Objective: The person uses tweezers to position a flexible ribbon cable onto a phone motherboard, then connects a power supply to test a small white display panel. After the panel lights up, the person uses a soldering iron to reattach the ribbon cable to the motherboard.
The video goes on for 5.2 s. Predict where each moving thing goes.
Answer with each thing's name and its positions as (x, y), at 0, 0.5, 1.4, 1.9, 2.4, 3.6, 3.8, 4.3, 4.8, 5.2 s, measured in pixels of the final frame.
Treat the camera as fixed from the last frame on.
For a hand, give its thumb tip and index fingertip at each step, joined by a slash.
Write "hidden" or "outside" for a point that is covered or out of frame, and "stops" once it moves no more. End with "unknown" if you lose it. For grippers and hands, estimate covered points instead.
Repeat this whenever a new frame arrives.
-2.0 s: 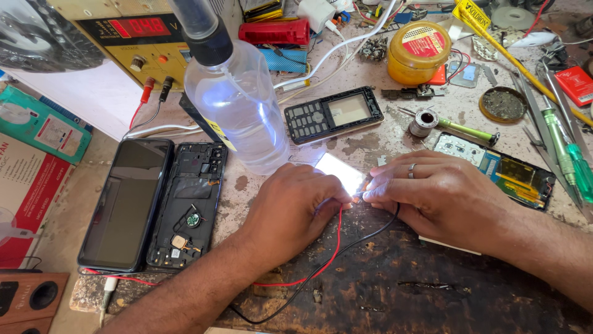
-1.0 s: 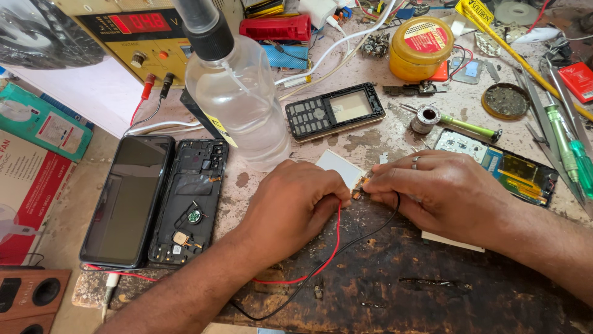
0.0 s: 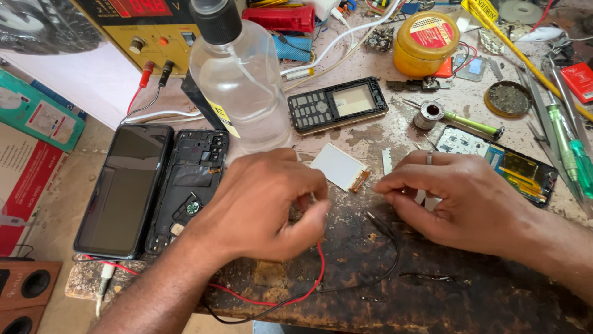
small display panel with orange ribbon cable: (339, 167) (350, 174) (344, 168) (340, 161) (349, 169) (351, 172) (359, 193) (353, 193) stops
red test lead: (317, 283) (342, 285) stops
left hand: (319, 213)/(311, 203) (345, 192)/(363, 142) (349, 186)/(364, 144) (355, 184)/(360, 121) (359, 187)/(368, 148) (372, 186)/(381, 162) (371, 178)/(386, 180) (375, 198)/(381, 197) (377, 206)/(382, 207) (373, 202)/(376, 203)
right hand: (395, 202)/(381, 189) (391, 196)/(382, 177) (377, 198)/(372, 172) (386, 192)/(387, 167) (388, 196)/(382, 184) (417, 179)/(405, 169) (417, 184)/(403, 175) (415, 191)/(397, 181) (418, 193)/(396, 187) (413, 192)/(394, 178)

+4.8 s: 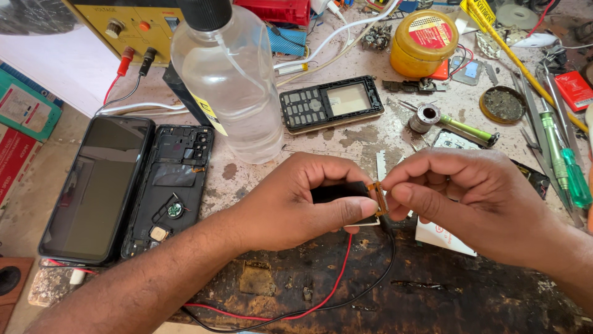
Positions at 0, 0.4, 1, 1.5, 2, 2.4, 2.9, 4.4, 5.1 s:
small display panel with orange ribbon cable: (346, 198) (344, 195) (340, 198) (338, 188) (349, 173) (336, 183) (333, 177) hidden hidden
yellow soldering iron: hidden hidden hidden hidden outside outside outside (534, 143) (523, 142)
left hand: (369, 209)/(373, 210) (365, 205)/(367, 206) (360, 209)/(366, 205) (364, 197)/(359, 194) (375, 174)/(367, 177) (362, 182)/(354, 186) (359, 160)/(355, 169) (329, 180)/(321, 173) (327, 178)/(318, 174)
right hand: (409, 196)/(388, 189) (404, 195)/(385, 180) (404, 198)/(386, 170) (384, 194)/(377, 182) (555, 102)/outside outside outside (531, 135)/(529, 119) (514, 132)/(512, 121)

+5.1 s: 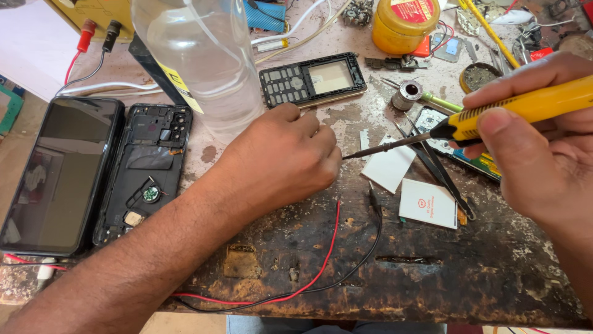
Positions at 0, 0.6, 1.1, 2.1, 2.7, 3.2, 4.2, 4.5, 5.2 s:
yellow soldering iron: (500, 115) (498, 105) (526, 113) outside (590, 62) (514, 121) (464, 180) (446, 182) outside
left hand: (312, 160)/(302, 157) (312, 158)/(302, 156) (323, 171)/(316, 167) (316, 180)/(313, 178) (310, 182)/(307, 175) (313, 185)/(312, 170) (340, 186)/(341, 178) (337, 187)/(343, 178) (318, 165)/(314, 156)
right hand: (492, 107)/(490, 97) (498, 86)/(496, 89) (563, 80)/(526, 98) outside (585, 52)/(568, 69) (548, 97)/(521, 105) (389, 195)/(430, 159) (381, 187)/(417, 167) outside

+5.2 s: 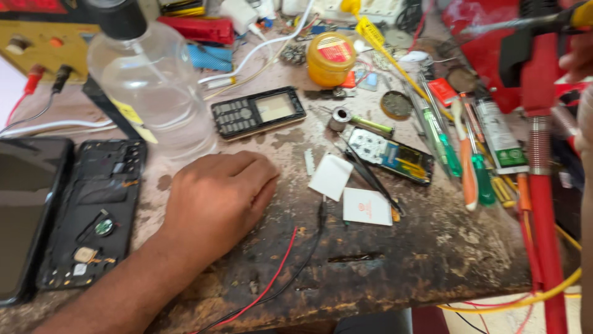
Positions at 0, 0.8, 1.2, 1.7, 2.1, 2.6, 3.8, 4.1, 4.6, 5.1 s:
small display panel with orange ribbon cable: hidden hidden (279, 173) (278, 191) (278, 198) (280, 198) (282, 200) (280, 200) (273, 186) (284, 192)
yellow soldering iron: (570, 20) (551, 13) (501, 43) (501, 43) hidden hidden hidden hidden hidden hidden
half razor blade: (309, 162) (309, 162) (309, 162) (311, 176) (313, 187) (303, 204) (303, 201) (298, 200) (306, 147) (308, 138)
left hand: (273, 186)/(269, 178) (266, 176)/(256, 159) (280, 191)/(276, 158) (291, 211)/(290, 181) (290, 225)/(287, 203) (297, 237)/(286, 216) (296, 236)/(282, 219) (294, 235)/(281, 216) (290, 213)/(291, 178) (302, 224)/(311, 192)
right hand: (556, 37)/(558, 34) (532, 25)/(534, 23) (355, 156)/(354, 142) (327, 154)/(334, 147) (330, 195)/(326, 180) (320, 215)/(325, 204) (315, 204)/(320, 199) (309, 201)/(316, 201) (312, 141)/(311, 124) (328, 202)/(319, 197)

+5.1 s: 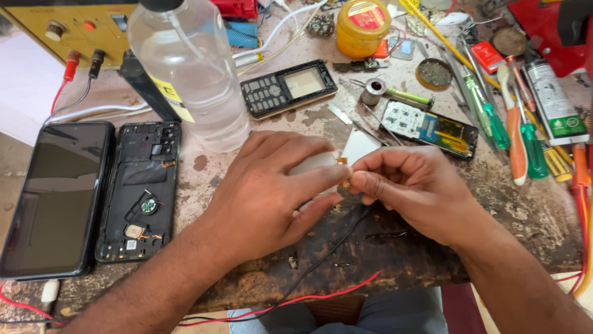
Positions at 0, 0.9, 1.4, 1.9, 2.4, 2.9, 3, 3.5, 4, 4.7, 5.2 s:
small display panel with orange ribbon cable: (315, 171) (310, 177) (305, 181) (308, 176) (309, 169) (312, 176) stops
yellow soldering iron: hidden outside outside (576, 46) (527, 118) (496, 137) (493, 137) (486, 134) (478, 124) stops
left hand: (334, 203)/(343, 170) (321, 204)/(329, 183) (319, 207)/(324, 186) (321, 204)/(328, 183) (326, 194)/(330, 175) (329, 203)/(333, 183) stops
right hand: (358, 180)/(348, 176) outside outside (587, 36)/(579, 40) (524, 81)/(519, 83) (500, 96)/(497, 97) (499, 97)/(495, 98) (494, 99)/(491, 99) (495, 92)/(493, 91) stops

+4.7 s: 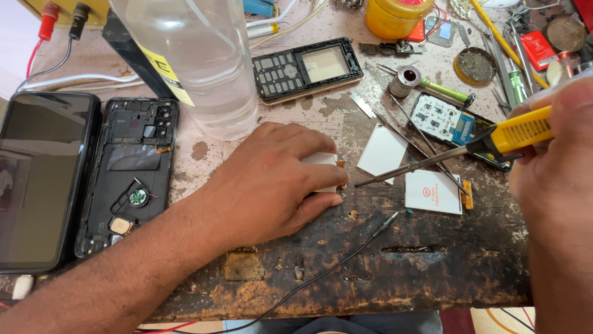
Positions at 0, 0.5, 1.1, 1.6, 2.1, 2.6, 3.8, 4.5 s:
small display panel with orange ribbon cable: (322, 171) (321, 170) (322, 176) (320, 175) (320, 176) (320, 175) (313, 173) (334, 189)
yellow soldering iron: (521, 131) (521, 129) (526, 146) (525, 150) (526, 149) (523, 144) (524, 144) (457, 193)
left hand: (336, 203)/(342, 181) (336, 203)/(342, 181) (333, 211)/(344, 186) (332, 209)/(340, 186) (333, 209)/(340, 186) (332, 211)/(340, 187) (327, 208)/(336, 182) (350, 230)/(371, 199)
right hand: (545, 94)/(542, 90) (543, 92)/(540, 89) (546, 107)/(543, 101) (543, 109)/(543, 102) (543, 108)/(543, 100) (543, 104)/(543, 95) (545, 106)/(548, 95) (394, 227)/(435, 202)

